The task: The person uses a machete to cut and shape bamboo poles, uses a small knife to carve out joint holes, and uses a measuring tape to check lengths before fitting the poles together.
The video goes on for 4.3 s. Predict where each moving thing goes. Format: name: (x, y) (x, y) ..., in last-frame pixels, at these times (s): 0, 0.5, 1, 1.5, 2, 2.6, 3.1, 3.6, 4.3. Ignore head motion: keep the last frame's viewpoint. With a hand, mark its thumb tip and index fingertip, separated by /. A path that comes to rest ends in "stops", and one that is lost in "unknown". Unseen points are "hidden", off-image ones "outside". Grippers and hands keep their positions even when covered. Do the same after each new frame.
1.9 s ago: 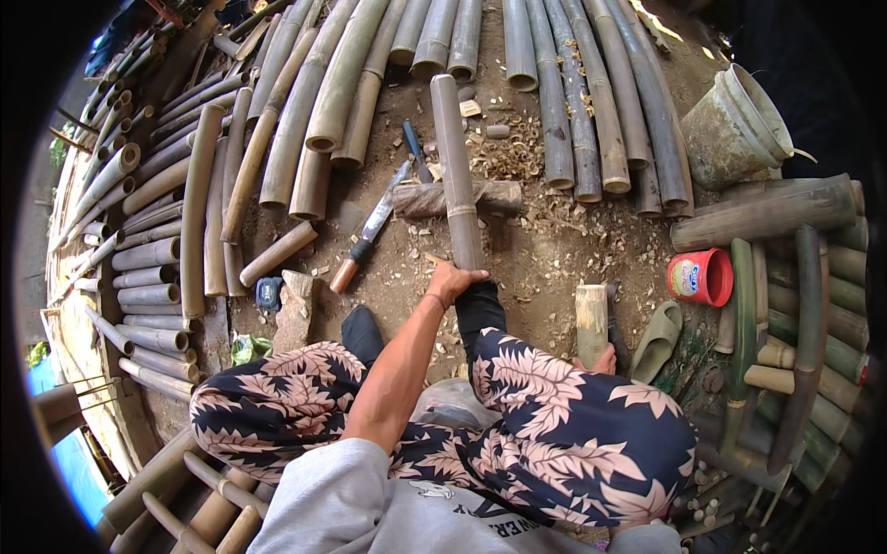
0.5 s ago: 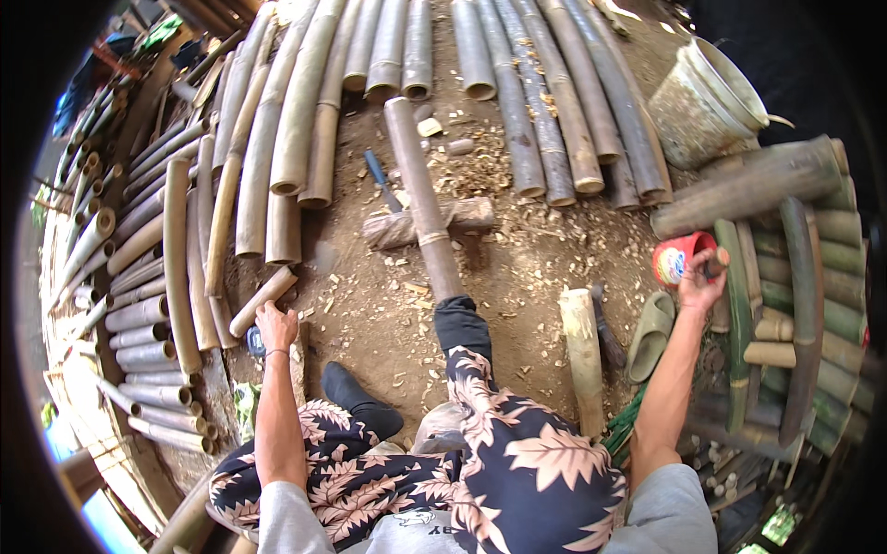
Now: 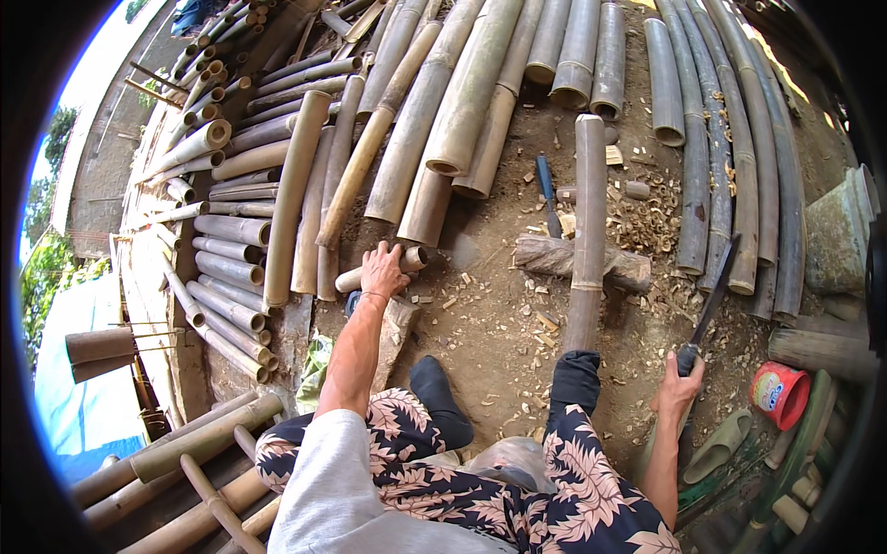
machete with wooden handle: (708, 312) (662, 265) (662, 265) (662, 265) (662, 265) (660, 250) (673, 266) (672, 281) (644, 331)
short pale bamboo tube: (381, 270) (504, 314) (547, 300) (550, 297) (555, 315) (513, 322) (562, 314) (556, 312) (555, 316)
left hand: (402, 276)/(398, 252) (490, 247)/(535, 231) (504, 218)/(562, 231) (513, 250)/(484, 208) (584, 329)/(562, 291) (524, 318)/(504, 297) (566, 331)/(534, 297) (565, 325)/(531, 292) (569, 328)/(545, 294)
right hand: (671, 354)/(683, 357) (569, 371)/(531, 339) (558, 367)/(537, 344) (558, 359)/(579, 313) (534, 383)/(552, 328) (654, 311)/(674, 281) (670, 311)/(683, 286) (680, 325)/(682, 307) (673, 336)/(680, 327)

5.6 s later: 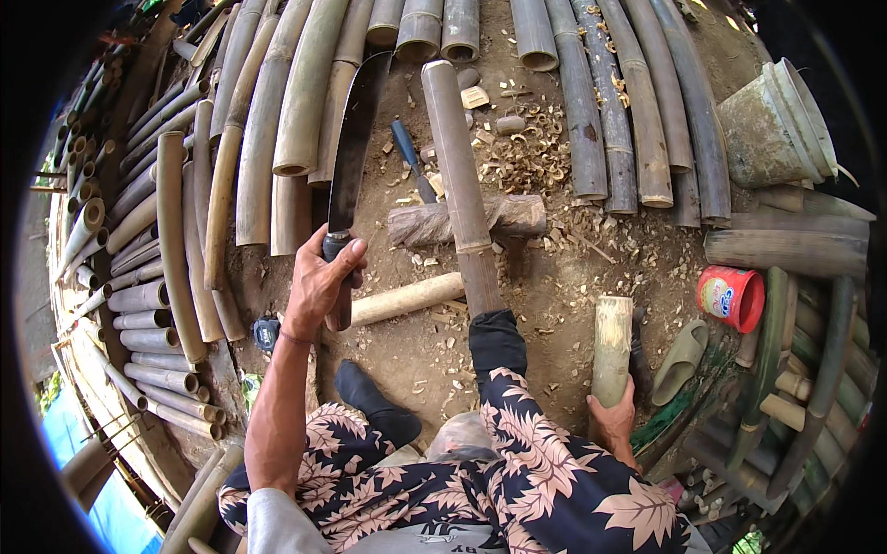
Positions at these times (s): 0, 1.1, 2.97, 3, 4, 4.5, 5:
machete with wooden handle: (345, 187) (396, 252) (391, 262) (392, 268) (407, 315) (408, 307) (408, 302)
thick wooden club mallet: (611, 357) (645, 235) (478, 251) (485, 247) (570, 235) (440, 374) (510, 347)
left hand: (363, 245)/(355, 243) (383, 267)/(335, 275) (394, 275)/(355, 275) (393, 278)/(353, 276) (374, 331)/(369, 319) (378, 314)/(369, 312) (374, 312)/(367, 305)
right hand: (587, 402)/(624, 374) (648, 334)/(652, 269) (544, 293)/(572, 218) (537, 308)/(552, 229) (586, 308)/(616, 219) (542, 363)/(523, 303) (553, 333)/(518, 311)

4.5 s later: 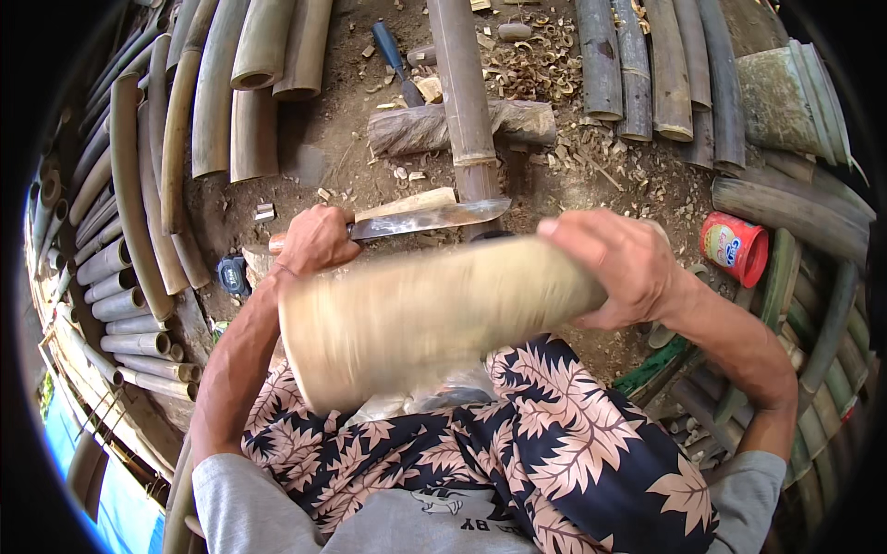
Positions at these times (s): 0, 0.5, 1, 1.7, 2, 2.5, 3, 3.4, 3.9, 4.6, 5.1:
machete with wooden handle: (392, 224) (392, 219) (393, 216) (392, 213) (398, 207) (397, 205) (399, 204) (397, 176) (395, 152) stops
thick wooden club mallet: (443, 316) (528, 276) (511, 303) (524, 277) (567, 221) (496, 374) (527, 346) (599, 250) (674, 168) (549, 120) (622, 87)
left hand: (355, 237)/(345, 235) (350, 234)/(342, 227) (350, 229)/(345, 219) (351, 231)/(343, 222) (354, 221)/(345, 210) (355, 224)/(348, 211) (370, 217)/(349, 200) (369, 191)/(342, 186) (361, 162)/(313, 171) (365, 166)/(328, 174) (368, 169)/(327, 180)
right hand: (560, 296)/(550, 219) (566, 260)/(532, 230) (569, 297)/(541, 243) (589, 291)/(571, 229) (611, 227)/(596, 171) (559, 349)/(536, 306) (583, 365)/(576, 296) (618, 355)/(634, 289) (662, 279)/(669, 209) (568, 187)/(600, 103) (593, 140)/(653, 57)

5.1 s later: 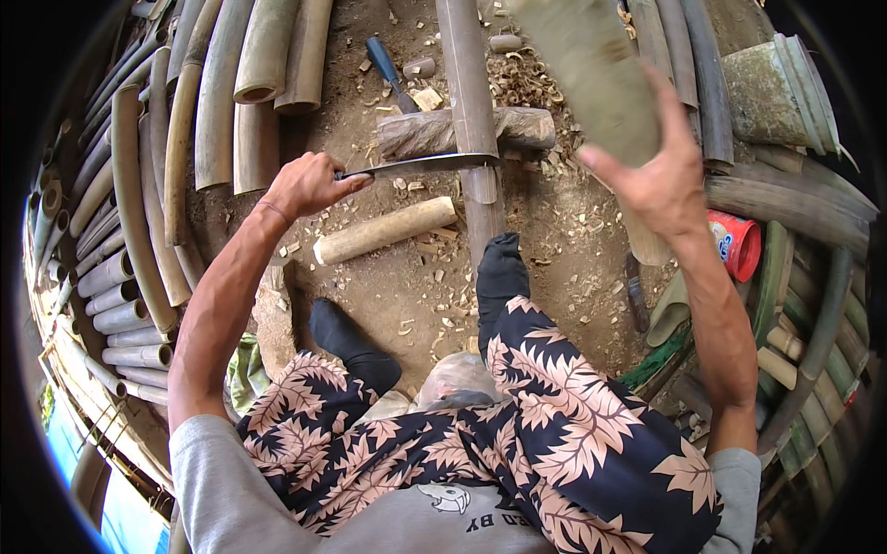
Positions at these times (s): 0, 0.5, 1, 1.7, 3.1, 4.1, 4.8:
machete with wooden handle: (395, 166) (393, 171) (394, 175) (391, 231) (393, 209) (397, 184) (337, 138)
thick wooden club mallet: (610, 97) (661, 85) (656, 80) (627, 109) (521, 318) (539, 160) (524, 277)
small dark-handled carving knife: (636, 294) (636, 294) (636, 294) (636, 294) (636, 294) hidden (637, 273)
left hand: (370, 180)/(331, 191) (370, 181)/(330, 192) (373, 189)/(337, 196) (359, 252)/(349, 228) (356, 221)/(346, 210) (380, 203)/(347, 205) (354, 175)/(329, 169)
right hand: (584, 149)/(638, 67) (622, 118)/(679, 44) (609, 130)/(669, 70) (605, 190)/(644, 123) (553, 277)/(524, 255) (574, 238)/(600, 157) (622, 297)/(640, 274)

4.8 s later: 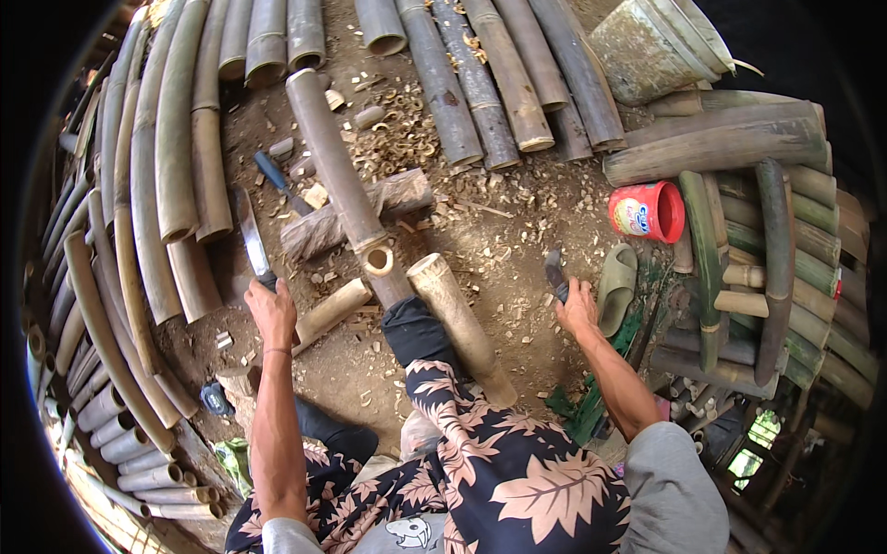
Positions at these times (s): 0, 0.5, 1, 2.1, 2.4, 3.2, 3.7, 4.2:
small dark-handled carving knife: (559, 280) (679, 229) (674, 216) (408, 287) (391, 248) (392, 217) (362, 317) (335, 268)
left hand: (280, 280)/(259, 281) (269, 302)/(242, 289) (416, 341)/(413, 320) (416, 286)/(425, 315) (387, 264)/(409, 263) (374, 273)/(406, 266) (380, 366)/(369, 363) (334, 310)/(319, 308)
right hand: (559, 304)/(570, 276) (680, 241)/(675, 251) (665, 228)/(667, 211) (435, 319)/(424, 290) (423, 279)/(418, 266) (402, 253)/(403, 247) (360, 314)/(369, 339) (365, 264)/(353, 281)

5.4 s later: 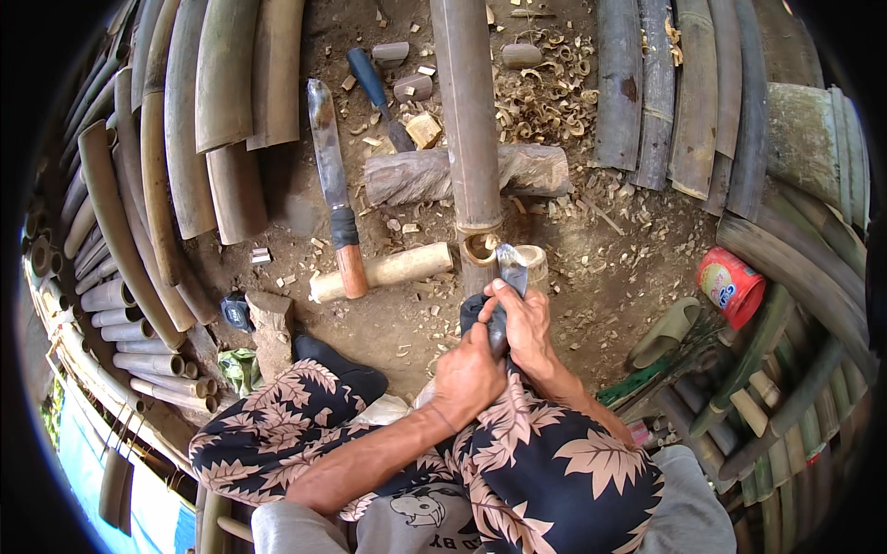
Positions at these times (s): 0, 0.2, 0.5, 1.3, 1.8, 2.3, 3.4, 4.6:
small dark-handled carving knife: (503, 302) (468, 305) (440, 305) (443, 305) (487, 316) (477, 252) (527, 265) (535, 290)
left hand: (496, 358)/(480, 330) (421, 331)/(429, 310) (384, 318)/(387, 306) (388, 324)/(396, 304) (487, 357)/(476, 342) (444, 245)/(430, 247) (509, 250)/(534, 256) (514, 277)/(537, 291)
right hand: (496, 282)/(486, 293) (478, 280)/(459, 288) (455, 290)/(439, 292) (457, 290)/(442, 293) (480, 297)/(475, 310) (495, 242)/(477, 239) (540, 282)/(536, 262) (538, 307)/(541, 287)

